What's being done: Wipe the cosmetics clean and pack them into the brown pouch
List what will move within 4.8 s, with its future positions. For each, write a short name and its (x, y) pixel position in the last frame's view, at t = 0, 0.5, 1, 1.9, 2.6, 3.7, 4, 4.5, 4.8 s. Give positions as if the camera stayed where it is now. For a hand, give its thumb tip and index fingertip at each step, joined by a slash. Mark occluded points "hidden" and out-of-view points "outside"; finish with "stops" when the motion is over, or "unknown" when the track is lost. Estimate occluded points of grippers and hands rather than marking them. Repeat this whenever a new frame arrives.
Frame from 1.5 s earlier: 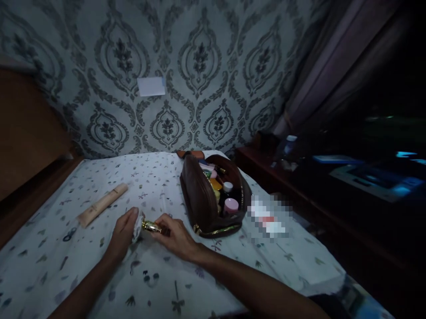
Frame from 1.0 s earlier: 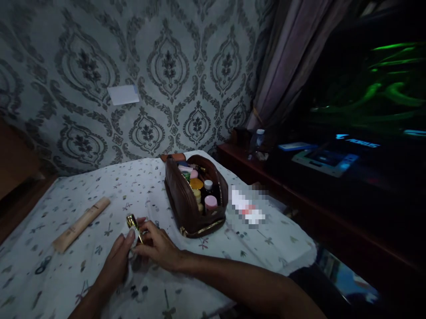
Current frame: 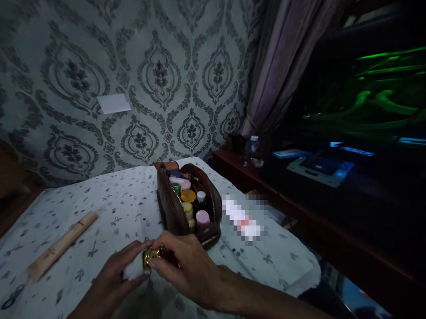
small gold bottle: (154, 256) (196, 192) (197, 180) hidden (193, 185) stops
white wipe: (134, 267) (135, 260) (136, 260) (139, 261) (140, 264) (87, 237) (75, 231) (81, 254) (104, 254)
beige cosmetic tube: (63, 245) (63, 245) (63, 245) (63, 245) (63, 245) (64, 259) (65, 262) (119, 294) (122, 301)
left hand: (148, 273)/(150, 247) (149, 245)/(152, 245) (147, 246)/(149, 249) (149, 252)/(154, 254) (150, 254)/(152, 253) unknown
right hand: (150, 259)/(149, 258) (203, 188)/(202, 189) (194, 168)/(193, 167) (191, 179)/(190, 180) (185, 174)/(181, 176) (132, 279)/(123, 277) (127, 268)/(120, 265) (114, 288)/(114, 269) outside/(109, 277)

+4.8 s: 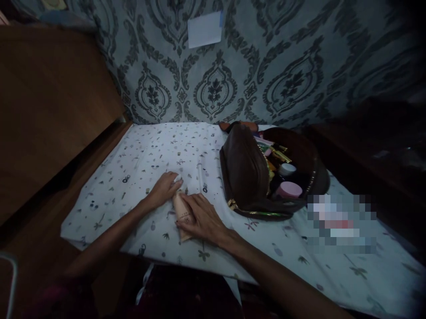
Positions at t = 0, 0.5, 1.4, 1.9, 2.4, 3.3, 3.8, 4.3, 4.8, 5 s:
white wipe: (178, 181) (172, 198) (179, 206) (157, 176) (176, 190) (179, 193) (196, 200) (163, 187) (166, 186) (196, 200)
beige cosmetic tube: (182, 215) (188, 220) (192, 209) (172, 195) (181, 198) (173, 194) (169, 192) (176, 196) (177, 194) (166, 190)
left hand: (180, 179)/(176, 184) (191, 180)/(188, 181) (192, 215)/(192, 200) (154, 181)/(159, 170) (180, 195)/(174, 179) (179, 195)/(182, 190) (194, 205)/(197, 195) (163, 189)/(165, 184) (164, 188)/(168, 183) (188, 204)/(198, 194)
right hand: (175, 225)/(178, 197) (175, 216)/(181, 185) (193, 194)/(203, 176) (192, 205)/(188, 193) (191, 205)/(192, 197) (192, 206)/(193, 200) (194, 206)/(194, 201) (192, 208)/(194, 202) (191, 203)/(191, 195) (196, 201)/(193, 198)

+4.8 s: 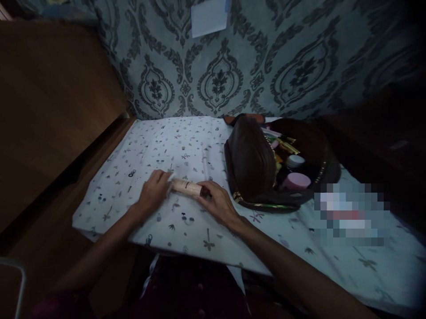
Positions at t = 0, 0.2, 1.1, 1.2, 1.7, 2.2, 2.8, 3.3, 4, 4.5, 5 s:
white wipe: (171, 179) (201, 193) (170, 183) (172, 184) (166, 175) (169, 174) (167, 172) (165, 169) (167, 171) (168, 176) (169, 176)
beige cosmetic tube: (182, 186) (172, 183) (185, 183) (190, 173) (199, 182) (191, 190) (194, 187) stops
left hand: (170, 182)/(173, 176) (194, 197)/(203, 187) (167, 182)/(171, 180) (179, 186)/(179, 185) (175, 166)/(176, 175) (179, 169)/(179, 175) (176, 165)/(176, 172) (172, 164)/(176, 166) (175, 169)/(178, 167) (172, 166)/(174, 164) (175, 170)/(178, 172)
right hand: (197, 196)/(196, 188) (201, 194)/(198, 191) (199, 186)/(200, 182) (198, 186)/(198, 178) (201, 185)/(197, 187) (193, 202)/(188, 197) (202, 200)/(202, 188) (206, 183)/(194, 187) (205, 195)/(199, 181) stops

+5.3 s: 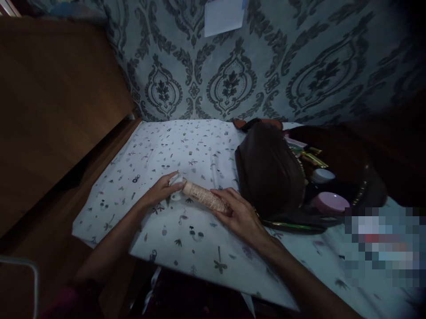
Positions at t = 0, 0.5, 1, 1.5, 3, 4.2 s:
white wipe: (176, 187) (175, 186) (175, 187) (174, 185) (170, 192) (166, 192)
left hand: (185, 182)/(184, 185) (183, 179)/(183, 186) (180, 176)/(184, 180) (184, 188)/(187, 169) (181, 176)/(185, 179) (181, 184)/(184, 174)

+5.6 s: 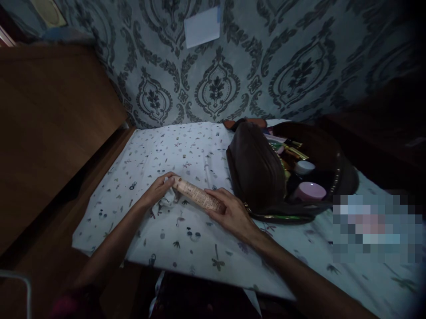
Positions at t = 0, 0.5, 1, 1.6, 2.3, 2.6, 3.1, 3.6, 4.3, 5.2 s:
white wipe: (165, 198) (161, 201) (160, 201) (180, 215) stops
left hand: (177, 176)/(181, 182) (177, 186)/(181, 175) (177, 177)/(180, 182) (174, 181)/(177, 176) (173, 177)/(176, 174) (176, 179)/(176, 172) (176, 182)/(175, 173) (174, 185)/(176, 176) (172, 185)/(172, 167) (172, 186)/(173, 168)
right hand: (209, 209)/(202, 191) (205, 208)/(201, 192) (208, 208)/(202, 192) (212, 205)/(205, 190) (209, 209)/(204, 190) (210, 208)/(204, 191) (209, 210)/(202, 192) (207, 205)/(201, 194) (216, 189)/(214, 190) (214, 192)/(213, 192)

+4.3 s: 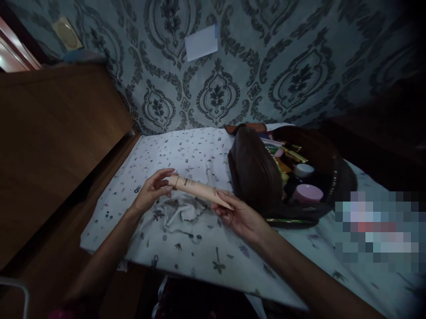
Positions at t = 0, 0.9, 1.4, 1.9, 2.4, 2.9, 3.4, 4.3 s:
white wipe: (183, 214) (183, 214) (183, 214) (183, 214) (183, 214) (194, 209) (203, 199) (164, 197)
beige cosmetic tube: (200, 191) (200, 193) (201, 194) (201, 194) (200, 192) (205, 190) (213, 202) (196, 197)
left hand: (173, 187)/(173, 170) (173, 188)/(175, 172) (172, 180)/(176, 187) (175, 181)/(173, 186) (173, 185)/(175, 179) (186, 210)/(193, 207) (197, 191)/(197, 194) (170, 176)/(169, 188)
right hand: (215, 191)/(214, 193) (213, 194)/(213, 194) (212, 194)/(213, 194) (214, 191)/(214, 195) (219, 185)/(217, 194) (218, 189)/(213, 195) (211, 199)/(210, 206) (213, 193)/(208, 199)

